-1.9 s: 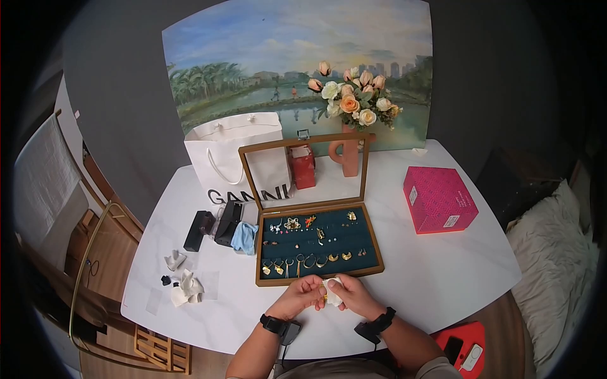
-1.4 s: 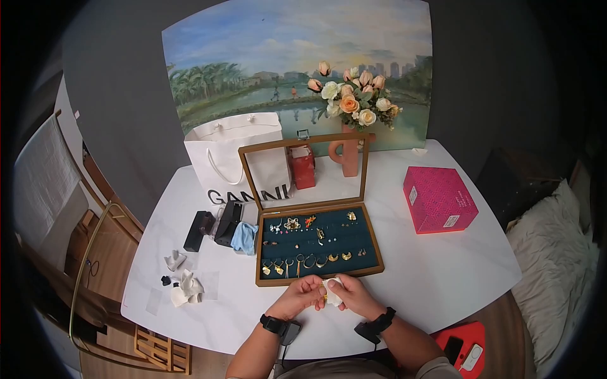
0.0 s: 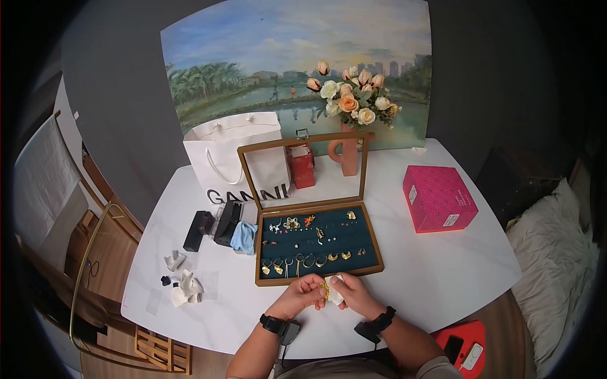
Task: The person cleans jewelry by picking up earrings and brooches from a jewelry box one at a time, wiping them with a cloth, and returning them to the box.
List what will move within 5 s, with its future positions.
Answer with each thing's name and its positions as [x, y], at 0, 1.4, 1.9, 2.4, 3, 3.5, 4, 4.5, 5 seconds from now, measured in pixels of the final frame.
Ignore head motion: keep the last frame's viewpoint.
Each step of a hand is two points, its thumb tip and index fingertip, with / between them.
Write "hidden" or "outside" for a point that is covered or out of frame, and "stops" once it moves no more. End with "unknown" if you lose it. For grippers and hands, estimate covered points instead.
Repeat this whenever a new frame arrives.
white polishing cloth: [334, 291] [333, 292] [333, 292] [331, 292] [333, 293] [336, 290] [334, 284] [335, 282] [334, 274]
large yellow-gold brooch: [325, 292] [325, 294] [324, 297] [321, 297] [323, 292] [325, 288] [321, 284] [315, 281] [313, 278]
left hand: [324, 289]/[324, 289] [323, 289]/[325, 289] [324, 292]/[325, 291] [322, 290]/[324, 290] [319, 289]/[323, 287] [319, 287]/[322, 286] [314, 282]/[318, 280] [305, 279]/[312, 276] [305, 278]/[309, 275]
right hand: [333, 279]/[329, 288] [330, 282]/[327, 288] [326, 287]/[327, 287] [324, 289]/[325, 289] [334, 277]/[329, 286] [334, 281]/[337, 278] [338, 278]/[336, 277] [344, 269]/[333, 274] [336, 271]/[344, 276]

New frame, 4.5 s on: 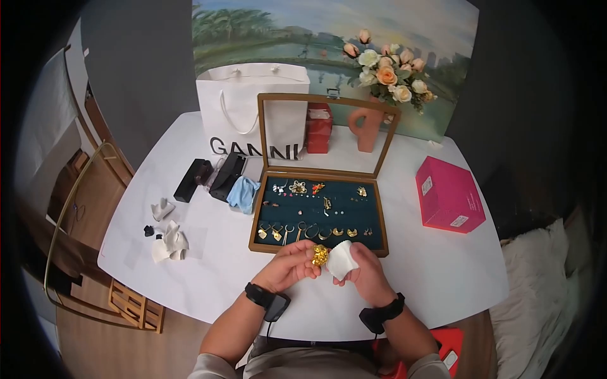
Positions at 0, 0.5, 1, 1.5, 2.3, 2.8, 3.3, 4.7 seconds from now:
white polishing cloth: [341, 260] [343, 251] [327, 255] [330, 274] [336, 275] [337, 272] [339, 269] [342, 261]
large yellow-gold brooch: [320, 255] [318, 252] [326, 265] [331, 262] [334, 260] [332, 258] [329, 266] [329, 259]
left hand: [310, 251]/[317, 249] [310, 250]/[314, 248] [326, 266]/[327, 262] [325, 268]/[329, 263] [329, 268]/[332, 266] [325, 267]/[329, 263] [330, 271]/[331, 262] [329, 265]/[328, 262]
right hand: [354, 247]/[340, 251] [347, 248]/[353, 255] [337, 259]/[335, 258] [335, 266]/[339, 265] [343, 260]/[342, 268] [342, 262]/[340, 268] [344, 258]/[341, 268] [346, 258]/[339, 266]

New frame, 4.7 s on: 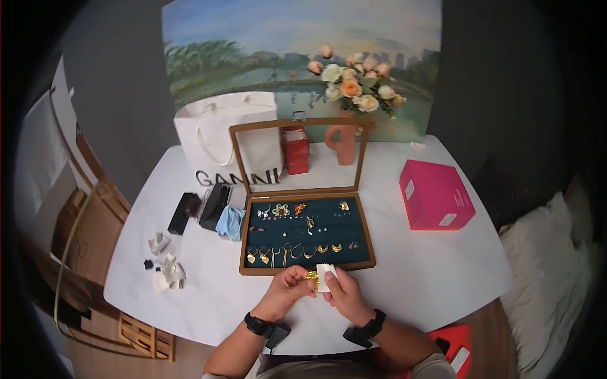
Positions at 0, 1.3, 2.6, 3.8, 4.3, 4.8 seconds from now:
white polishing cloth: [325, 278] [304, 296] [320, 283] [322, 283] [324, 279] [319, 281]
large yellow-gold brooch: [312, 277] [246, 167] hidden hidden hidden [313, 208]
small pale-gold brooch: [344, 206] [344, 206] [344, 206] hidden [332, 206] [326, 232]
left hand: [312, 283]/[311, 279] [239, 156]/[235, 159] [337, 204]/[334, 196] [336, 211]/[332, 207] [334, 193]/[333, 198] [313, 269]/[315, 264]
right hand: [328, 274]/[323, 282] [307, 294]/[313, 298] [322, 283]/[328, 287] [322, 281]/[326, 286] [329, 276]/[329, 281] [325, 279]/[317, 268]

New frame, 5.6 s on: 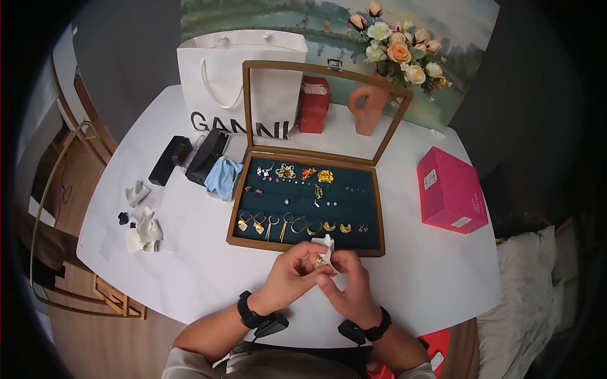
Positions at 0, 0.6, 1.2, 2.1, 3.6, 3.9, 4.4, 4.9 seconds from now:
white polishing cloth: [324, 251] [342, 266] [346, 258] [334, 266] [350, 265] [340, 254] [330, 268] [339, 276]
small pale-gold brooch: [321, 262] [314, 260] [307, 258] [314, 277] [323, 269] [335, 272] hidden hidden
left hand: [327, 271]/[330, 252] [326, 267]/[335, 259] [319, 264]/[325, 256] [325, 276]/[325, 271] [321, 262]/[328, 259] [328, 275]/[333, 259] [326, 270]/[325, 259] [331, 276]/[331, 269]
right hand: [323, 271]/[332, 260] [358, 257]/[341, 256] [366, 251]/[367, 260] [332, 279]/[334, 272] [363, 251]/[364, 252] [347, 267]/[348, 266] [339, 269]/[340, 267] [346, 263]/[344, 270]

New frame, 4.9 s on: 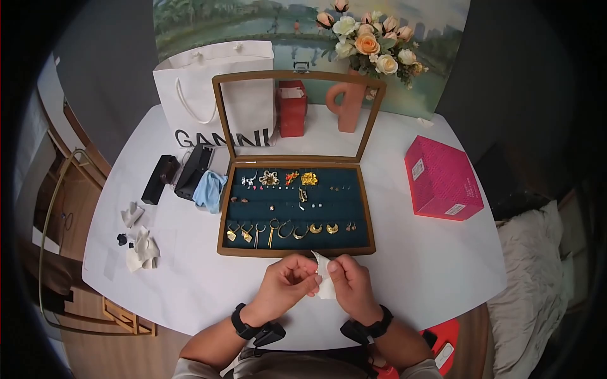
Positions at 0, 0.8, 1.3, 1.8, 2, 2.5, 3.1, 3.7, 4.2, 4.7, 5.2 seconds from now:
small pale-gold brooch: hidden hidden hidden [312, 264] [313, 266] [315, 276] [318, 288] hidden hidden hidden [314, 283]
left hand: [317, 278]/[316, 271] [308, 269]/[309, 268] [310, 275]/[312, 277] [312, 272]/[314, 276] [312, 274]/[313, 278] [317, 282]/[317, 288] [316, 279]/[317, 284] [308, 273]/[316, 265] [309, 270]/[311, 270] [311, 273]/[312, 274] [314, 274]/[316, 276]
right hand: [331, 265]/[331, 271] [327, 265]/[326, 273] [323, 272]/[324, 280] [328, 267]/[328, 274] [324, 269]/[324, 277] stops

